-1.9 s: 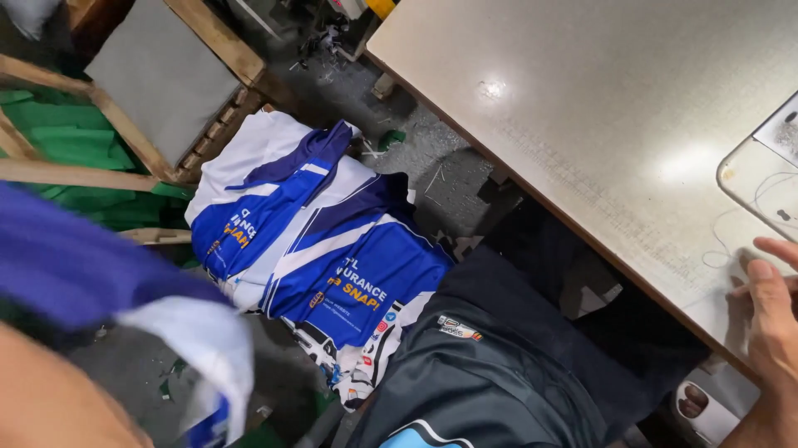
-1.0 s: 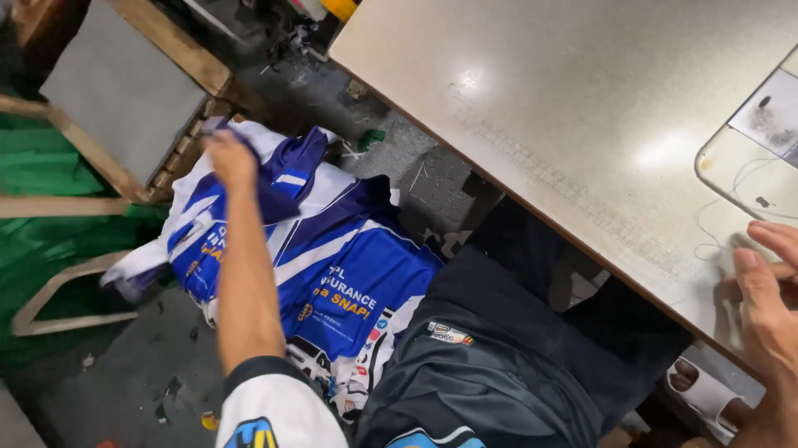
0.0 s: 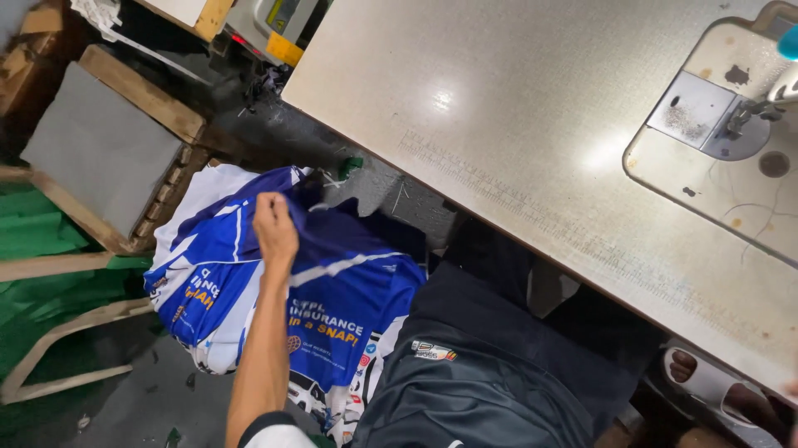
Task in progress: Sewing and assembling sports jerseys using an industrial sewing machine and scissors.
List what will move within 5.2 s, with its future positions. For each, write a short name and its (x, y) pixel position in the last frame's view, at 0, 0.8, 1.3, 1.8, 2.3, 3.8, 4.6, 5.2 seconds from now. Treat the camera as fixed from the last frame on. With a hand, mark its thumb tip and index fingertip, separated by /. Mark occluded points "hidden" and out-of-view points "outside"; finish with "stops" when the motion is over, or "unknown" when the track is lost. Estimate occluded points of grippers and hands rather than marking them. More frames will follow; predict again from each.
blue and white jersey panel: (339, 299) (382, 249) (585, 251) (592, 260) (639, 275) (547, 294) (553, 270) (552, 274)
left hand: (281, 199)/(289, 203) (309, 135)/(325, 133) (522, 74)/(557, 46) (560, 110)/(557, 106) (603, 265)/(605, 204) (583, 259)/(586, 262) (576, 188)/(594, 186) (588, 203)/(596, 213)

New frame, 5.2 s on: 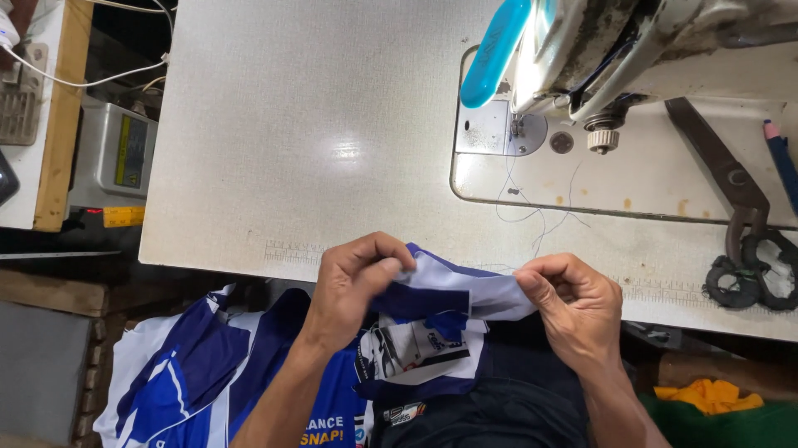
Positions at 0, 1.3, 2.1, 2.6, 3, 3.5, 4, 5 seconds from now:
blue and white jersey panel: (430, 317) (426, 324) (426, 322) (430, 304) (440, 324) (468, 326) (455, 329) (460, 333)
large scissors with wrapped handles: (743, 197) (743, 197) (743, 197) (743, 197) (743, 197) (743, 197) (659, 300) (643, 311)
left hand: (402, 263)/(414, 267) (406, 272)/(398, 240) (392, 265)/(379, 235) (411, 226)/(394, 196) (516, 303)/(517, 277) (507, 284)/(510, 282) (499, 283)/(500, 282) (509, 294)/(511, 294)
right hand: (518, 271)/(519, 276) (528, 312)/(533, 296) (521, 305)/(524, 287) (514, 279)/(514, 275) (516, 292)/(516, 297) (595, 219)/(610, 198) (608, 286)/(602, 273) (575, 300)/(589, 331)

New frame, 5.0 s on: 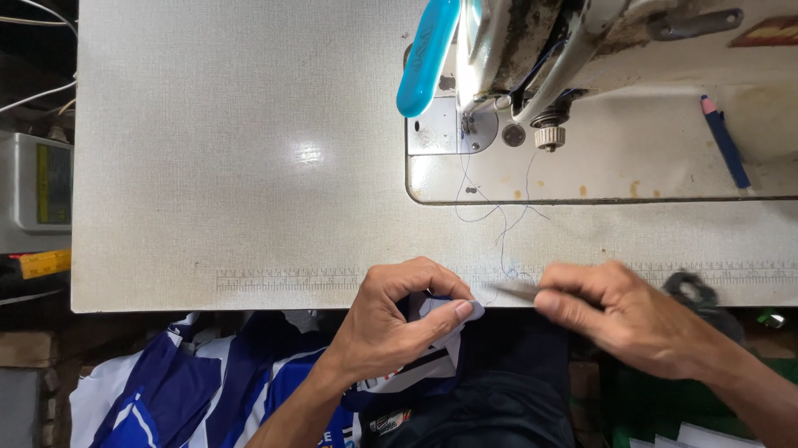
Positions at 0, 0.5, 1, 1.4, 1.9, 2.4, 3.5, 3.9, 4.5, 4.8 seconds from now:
blue and white jersey panel: (424, 355) (469, 319) (436, 346) (518, 360) (467, 343) (473, 344) (412, 300) (397, 306) (346, 287) (152, 289)
large scissors with wrapped handles: (605, 301) (703, 185) (703, 185) (703, 185) (703, 185) (703, 185) (672, 194) (546, 204) (582, 231) (689, 181)
left hand: (470, 307)/(472, 306) (516, 252)/(517, 252) (295, 125)/(279, 83) (466, 342)/(528, 304) (250, 98)/(227, 71) (443, 288)/(441, 277) (386, 245)/(382, 241) (374, 253)/(369, 238) (284, 214)/(273, 176) (97, 225)/(71, 231)
right hand: (540, 297)/(556, 326) (532, 280)/(533, 253) (568, 390)/(575, 405) (560, 384)/(529, 380) (564, 336)/(539, 325) (572, 339)/(544, 315) (637, 185)/(630, 168) (456, 198)/(481, 183) (489, 212)/(489, 199) (612, 174)/(595, 154)

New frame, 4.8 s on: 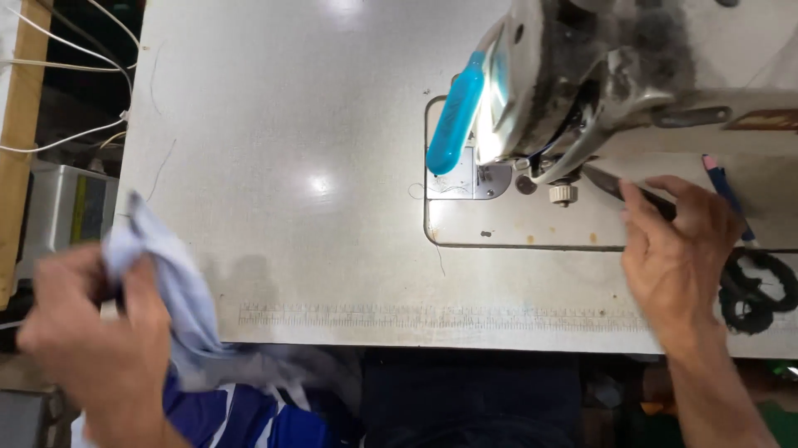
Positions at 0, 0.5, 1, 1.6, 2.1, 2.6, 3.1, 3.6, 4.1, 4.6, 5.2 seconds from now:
blue and white jersey panel: (187, 317) (452, 358) (456, 376) (470, 393) outside (531, 408) (520, 335) (490, 275) (486, 262) (484, 251) (465, 260)
left hand: (146, 255)/(123, 260) (464, 361)/(442, 367) (485, 354)/(464, 351) (440, 359)/(432, 376) outside (384, 364)/(402, 357) (352, 286)/(382, 273) (378, 180)/(368, 165) (408, 215)/(388, 159) (363, 300)/(344, 282) (324, 373)/(328, 359)
right hand: (619, 222)/(602, 204) (491, 358)/(483, 351) (512, 376)/(510, 374) (561, 376)/(551, 379) unknown

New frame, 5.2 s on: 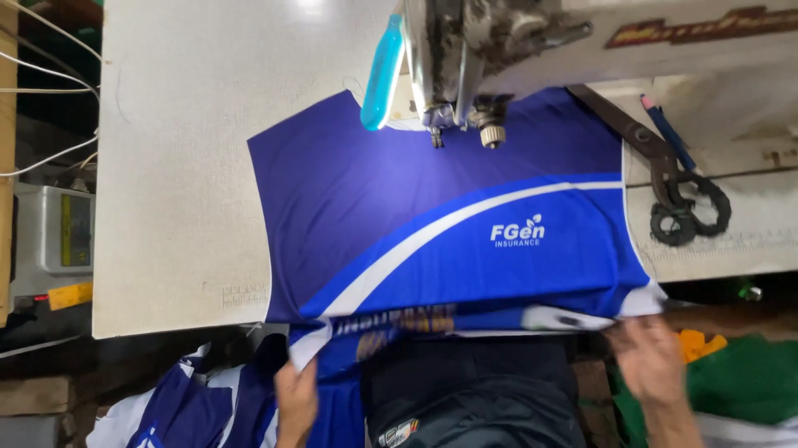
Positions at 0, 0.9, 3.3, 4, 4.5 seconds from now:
blue and white jersey panel: (443, 236) (453, 236) (397, 194) stops
large scissors with wrapped handles: (655, 152) (657, 151) (670, 161) stops
white rectangular fabric strip: hidden hidden outside (472, 296) (434, 227)
left hand: (317, 359)/(320, 346) (341, 298)/(307, 254) unknown
right hand: (623, 322)/(622, 300) (667, 197)/(679, 177) outside (470, 351)/(479, 333) (458, 163)/(463, 167)

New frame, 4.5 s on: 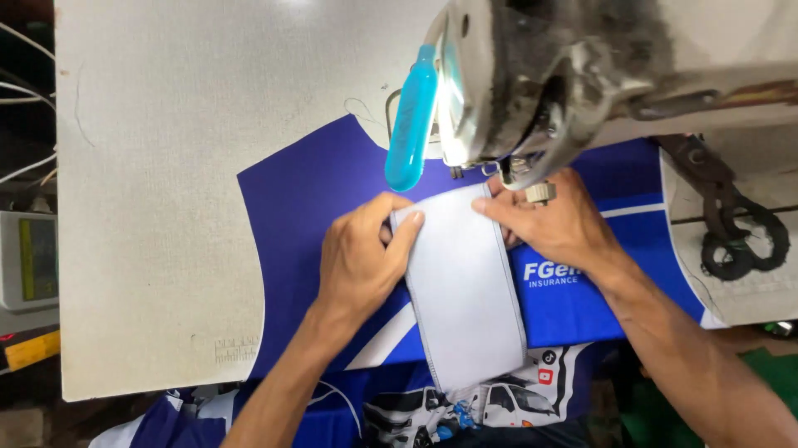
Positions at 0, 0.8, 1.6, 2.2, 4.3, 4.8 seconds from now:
blue and white jersey panel: (411, 261) (411, 261) (411, 261) (411, 261) (468, 250) (464, 250)
white rectangular fabric strip: (459, 286) (447, 281) (442, 283) (443, 278) (453, 265) (450, 262)
left hand: (416, 221)/(410, 221) (401, 208)/(392, 229) (387, 209)/(378, 229) (389, 200)/(407, 196) (467, 272)/(438, 177) (463, 269)/(439, 177)
right hand: (485, 209)/(490, 212) (478, 189)/(499, 196) (494, 209)/(476, 193) (462, 200)/(487, 189) (606, 238)/(610, 218) unknown

